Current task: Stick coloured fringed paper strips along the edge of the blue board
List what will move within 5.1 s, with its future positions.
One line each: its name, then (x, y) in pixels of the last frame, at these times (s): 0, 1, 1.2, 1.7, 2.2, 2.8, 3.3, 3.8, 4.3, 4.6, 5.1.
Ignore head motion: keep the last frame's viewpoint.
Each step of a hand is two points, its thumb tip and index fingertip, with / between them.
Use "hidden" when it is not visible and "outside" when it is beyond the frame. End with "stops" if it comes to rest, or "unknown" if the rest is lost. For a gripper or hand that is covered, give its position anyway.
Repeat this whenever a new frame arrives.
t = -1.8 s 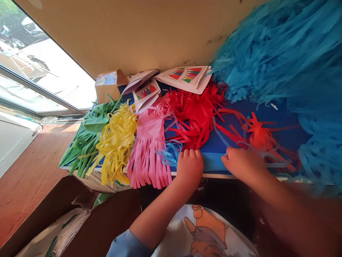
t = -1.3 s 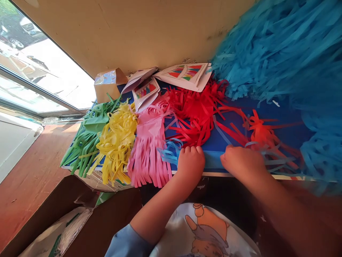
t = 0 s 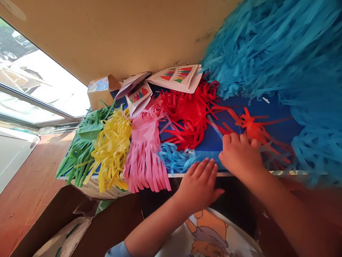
light blue fringed tissue paper strip: (209, 158) (212, 161) (213, 161) (215, 160) (216, 168) (219, 156) (216, 157) (217, 159) (218, 160) (220, 161) (222, 161)
left hand: (220, 187)/(213, 166) (207, 164)/(203, 149) (215, 169)/(204, 146) (204, 158)/(201, 154) (209, 175)/(205, 158) (212, 174)/(214, 153) (208, 176)/(211, 171) (209, 162)/(203, 164) (215, 174)/(203, 168) (210, 157)/(202, 159) (214, 163)/(211, 155)
right hand: (227, 147)/(227, 144) (222, 153)/(222, 151) (225, 151)/(225, 154) (236, 153)/(236, 144) (225, 161)/(228, 163) (234, 166)/(224, 167) (232, 182)/(217, 178) (230, 157)/(230, 160) (233, 155)/(233, 160) (233, 155)/(233, 160) (235, 153)/(235, 157)

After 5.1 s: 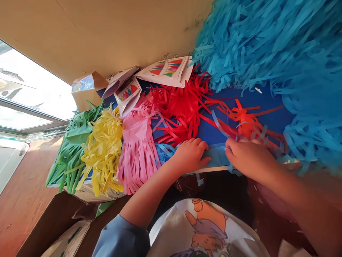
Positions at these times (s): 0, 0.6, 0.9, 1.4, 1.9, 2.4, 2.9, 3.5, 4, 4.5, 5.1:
light blue fringed tissue paper strip: (216, 156) (217, 155) (218, 155) (218, 154) (217, 153) (222, 154) (211, 154) (213, 151) (213, 149) (215, 151) (209, 155)
left hand: (209, 158)/(206, 150) (207, 152)/(202, 153) (204, 153)/(202, 152) (203, 152)/(201, 152) (201, 151)/(200, 151) (216, 160)/(217, 149) (189, 172)/(183, 156) (231, 183)/(224, 159) (220, 178)/(222, 158) (220, 182)/(223, 159) (197, 180)/(192, 158)
right hand: (229, 147)/(229, 150) (235, 146)/(232, 147) (230, 144)/(233, 149) (230, 144)/(232, 148) (231, 143)/(231, 148) (230, 140)/(230, 133) (232, 140)/(229, 130) (235, 138)/(236, 130) (210, 187)/(212, 160) unknown

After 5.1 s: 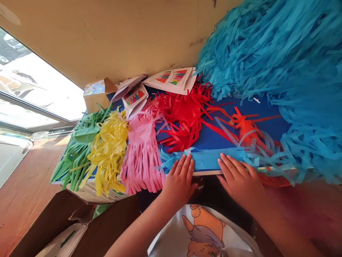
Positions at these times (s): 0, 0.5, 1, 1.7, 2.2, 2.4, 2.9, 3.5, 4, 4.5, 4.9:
light blue fringed tissue paper strip: (210, 159) (220, 165) (214, 165) (213, 165) (212, 165) (220, 163) (212, 167) (212, 167) (216, 168) (212, 169) (216, 168)
left hand: (198, 183)/(194, 161) (214, 178)/(218, 168) (203, 173)/(201, 174) (198, 166)/(197, 167) (199, 161)/(196, 160) (217, 175)/(220, 162) (206, 189)/(202, 165) (204, 187)/(204, 167) (211, 178)/(214, 173) (201, 176)/(199, 174) (210, 173)/(207, 172)
right hand: (221, 172)/(219, 159) (230, 177)/(221, 173) (227, 169)/(225, 172) (224, 158)/(229, 164) (225, 159)/(230, 160) (229, 157)/(229, 155) (229, 156)/(229, 154) (219, 177)/(220, 162) (224, 175)/(217, 171) (229, 172)/(226, 174) (226, 170)/(225, 172)

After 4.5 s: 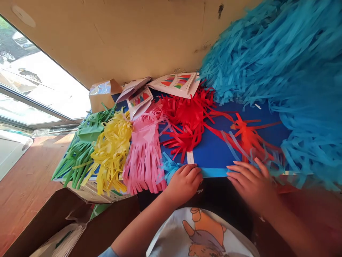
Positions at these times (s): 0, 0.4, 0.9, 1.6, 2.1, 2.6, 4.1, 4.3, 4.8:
left hand: (202, 178)/(200, 176) (212, 175)/(209, 175) (206, 169)/(203, 170) (204, 166)/(201, 168) (212, 168)/(214, 161) (206, 190)/(204, 168) (212, 179)/(209, 173) (213, 180)/(214, 176) (210, 179)/(210, 176)
right hand: (230, 175)/(227, 177) (228, 173)/(227, 175) (231, 170)/(230, 173) (231, 166)/(231, 168) (232, 166)/(228, 159) (235, 164)/(230, 157) (229, 178)/(221, 174) (228, 177)/(222, 174) (222, 177)/(220, 177)

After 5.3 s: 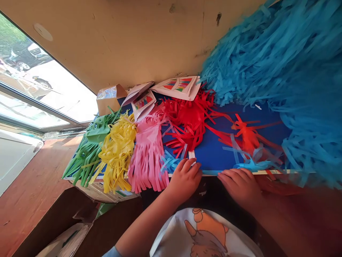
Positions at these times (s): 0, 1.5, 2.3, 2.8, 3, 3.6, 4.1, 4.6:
left hand: (200, 172)/(200, 173) (198, 172)/(197, 173) (194, 170)/(193, 171) (207, 173)/(206, 173) (200, 173)/(200, 174) (200, 172)/(202, 173) (199, 173)/(198, 175) (194, 173)/(194, 174)
right hand: (222, 177)/(218, 176) (229, 167)/(229, 171) (229, 167)/(230, 173) (221, 169)/(220, 173) (224, 168)/(224, 172) (229, 168)/(228, 172) (230, 168)/(230, 173) (230, 167)/(231, 173)

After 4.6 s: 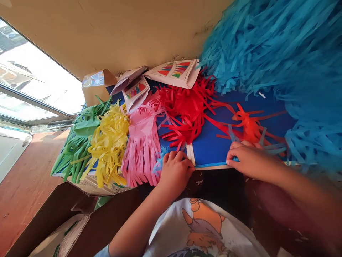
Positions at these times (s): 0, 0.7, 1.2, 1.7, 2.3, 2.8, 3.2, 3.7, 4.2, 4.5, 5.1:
light blue fringed tissue paper strip: (211, 165) (209, 164) (205, 165) (208, 167) (220, 171) (235, 195) (246, 217) (240, 211) (238, 209) (239, 206) (232, 203)
left hand: (192, 166)/(191, 168) (192, 164)/(179, 155) (191, 163)/(180, 155) (194, 165)/(190, 158) (218, 177)/(218, 175) (227, 190)/(232, 189) (238, 205)/(248, 207) (234, 206)/(238, 199) (232, 201)/(240, 204) (235, 201)/(243, 202) (226, 199)/(231, 199)
right hand: (230, 159)/(231, 166) (228, 154)/(226, 145) (199, 180)/(195, 165) (224, 171)/(214, 164) (228, 178)/(219, 175) (249, 207)/(239, 199) (245, 221)/(239, 224) (251, 213)/(243, 207) (239, 208)/(237, 207) (236, 202)/(239, 204) (238, 204)/(236, 199)

